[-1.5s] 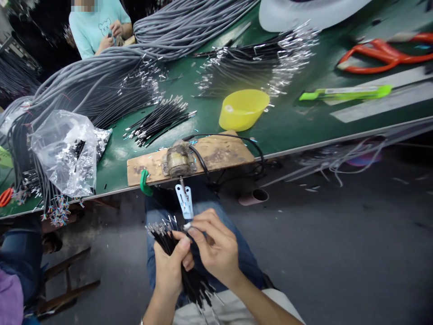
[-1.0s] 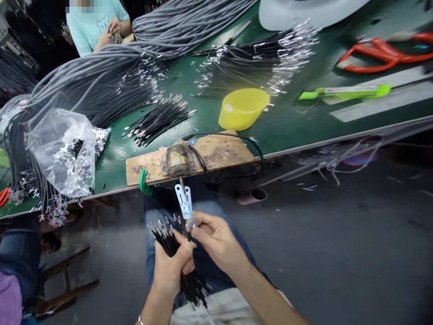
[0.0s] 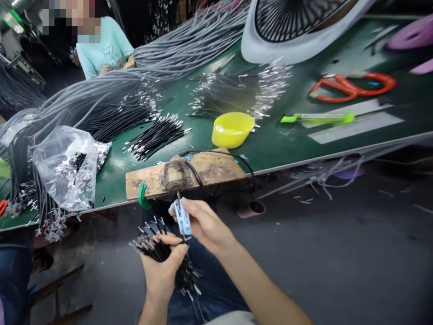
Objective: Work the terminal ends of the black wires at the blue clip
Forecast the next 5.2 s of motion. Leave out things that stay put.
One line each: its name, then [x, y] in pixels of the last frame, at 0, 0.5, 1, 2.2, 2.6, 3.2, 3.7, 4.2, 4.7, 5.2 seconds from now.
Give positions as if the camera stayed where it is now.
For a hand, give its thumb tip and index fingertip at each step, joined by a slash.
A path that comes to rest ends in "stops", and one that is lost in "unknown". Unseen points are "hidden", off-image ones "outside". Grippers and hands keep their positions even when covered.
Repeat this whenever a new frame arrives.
bundle of short black wires with metal ends: [168, 257] [169, 265] [175, 275] [181, 274] [172, 266] [169, 254] [170, 263] [178, 275] [179, 277] [182, 278]
left hand: [184, 242]/[180, 246] [185, 250]/[181, 252] [187, 251]/[184, 255] [188, 251]/[187, 261] [189, 252]/[189, 254] [188, 240]/[187, 246] [185, 246]/[188, 251] [191, 253]/[186, 259] [184, 247]/[183, 258] [182, 246]/[188, 261]
right hand: [179, 198]/[170, 216] [198, 213]/[189, 220] [180, 235]/[185, 241] [193, 240]/[191, 250] [188, 224]/[184, 228] [185, 200]/[171, 212] [197, 225]/[199, 228] [185, 235]/[185, 243] [184, 237]/[183, 245] [184, 237]/[181, 246]

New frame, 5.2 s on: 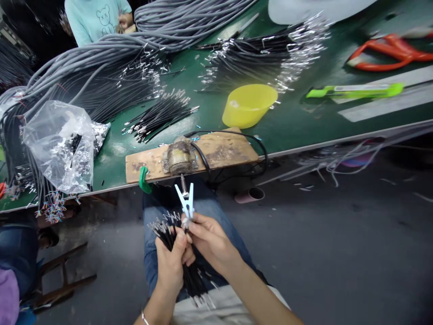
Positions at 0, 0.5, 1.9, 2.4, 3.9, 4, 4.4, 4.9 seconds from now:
bundle of short black wires with metal ends: [181, 258] [185, 255] [170, 246] [179, 255] [165, 242] [167, 239] [167, 241] [173, 248]
left hand: [183, 229]/[187, 242] [189, 231]/[189, 241] [187, 232]/[189, 228] [182, 228]/[183, 234] [182, 232]/[173, 233] [181, 225]/[170, 227] [184, 227]/[178, 229] [194, 234]/[191, 241]
right hand: [185, 220]/[181, 229] [193, 219]/[195, 229] [201, 210]/[202, 218] [188, 217]/[191, 234] [184, 183]/[175, 198] [185, 182]/[174, 198] [200, 183]/[183, 196] [183, 225]/[183, 236]

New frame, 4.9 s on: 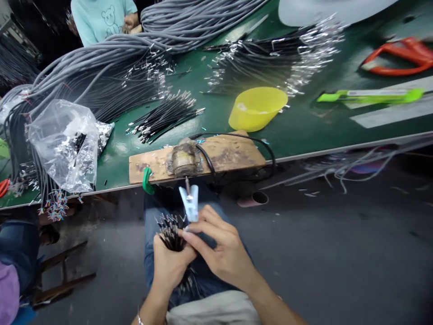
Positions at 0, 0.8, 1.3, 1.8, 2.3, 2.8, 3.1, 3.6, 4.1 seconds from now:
bundle of short black wires with metal ends: [176, 251] [179, 256] [174, 252] [170, 242] [172, 248] [171, 245] [170, 256] [177, 262] [180, 265]
left hand: [197, 237]/[194, 244] [192, 235]/[189, 248] [196, 239]/[194, 242] [187, 230]/[182, 229] [192, 235]/[187, 233] [168, 216]/[176, 214] [178, 229]/[185, 237] [182, 233]/[185, 242] [188, 238]/[192, 250]
right hand: [186, 228]/[187, 239] [189, 226]/[191, 235] [195, 228]/[193, 235] [192, 186]/[178, 196] [208, 192]/[195, 200] [177, 248]/[168, 236] [187, 230]/[183, 229] [185, 223]/[181, 235] [187, 226]/[189, 234]

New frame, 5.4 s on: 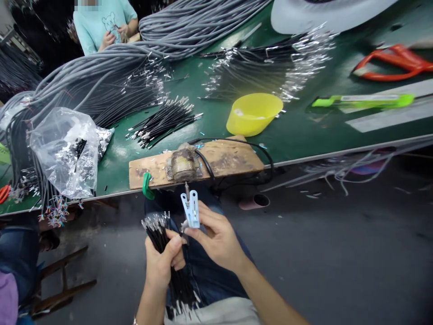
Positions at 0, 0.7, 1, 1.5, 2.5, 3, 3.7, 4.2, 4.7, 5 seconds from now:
bundle of short black wires with metal ends: [172, 262] [167, 250] [172, 250] [174, 261] [178, 269] [178, 264] [173, 253] [173, 263] [176, 266] [174, 268]
left hand: [179, 236]/[182, 244] [185, 239]/[180, 237] [193, 234]/[190, 236] [189, 241]/[189, 239] [187, 240]/[190, 254] [196, 244]/[195, 248] [192, 233]/[187, 236] [191, 245]/[188, 247] [195, 244]/[191, 248] [184, 240]/[182, 248]
right hand: [183, 223]/[187, 235] [191, 187]/[180, 206] [195, 185]/[179, 203] [199, 226]/[203, 233] [189, 232]/[189, 237] [204, 238]/[201, 244] [196, 190]/[177, 199] [206, 212]/[201, 215] [178, 235]/[182, 240] [185, 226]/[192, 243]

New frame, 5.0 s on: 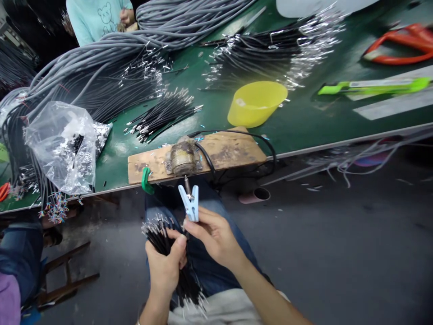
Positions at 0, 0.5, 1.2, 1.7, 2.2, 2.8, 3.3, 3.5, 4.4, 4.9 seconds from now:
bundle of short black wires with metal ends: [174, 262] [176, 264] [173, 251] [170, 245] [171, 250] [177, 259] [177, 257] [178, 255] [178, 261] [167, 248]
left hand: [184, 234]/[182, 242] [180, 231]/[182, 242] [196, 239]/[194, 244] [188, 230]/[186, 232] [188, 233]/[187, 232] [188, 235]/[186, 242] [192, 236]/[192, 244] [199, 239]/[198, 248] [187, 236]/[188, 244] [189, 239]/[181, 239]
right hand: [184, 220]/[191, 236] [189, 220]/[185, 227] [202, 230]/[198, 237] [194, 186]/[178, 193] [208, 200]/[199, 204] [187, 221]/[191, 234] [187, 223]/[192, 232] [192, 212]/[203, 232] [197, 235]/[195, 239] [198, 189]/[189, 204]

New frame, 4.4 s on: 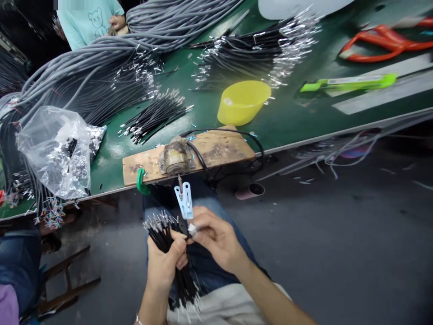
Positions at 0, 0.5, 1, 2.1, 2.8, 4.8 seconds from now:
bundle of short black wires with metal ends: [174, 260] [163, 248] [166, 243] [160, 249] [161, 249] hidden
left hand: [182, 235]/[184, 243] [185, 237]/[176, 238] [183, 227]/[183, 231] [178, 234]/[179, 235] [186, 234]/[186, 234] unknown
right hand: [191, 233]/[189, 238] [188, 188]/[182, 203] [194, 179]/[174, 193] [181, 189]/[174, 201] [199, 193]/[187, 202] [191, 213]/[186, 222]

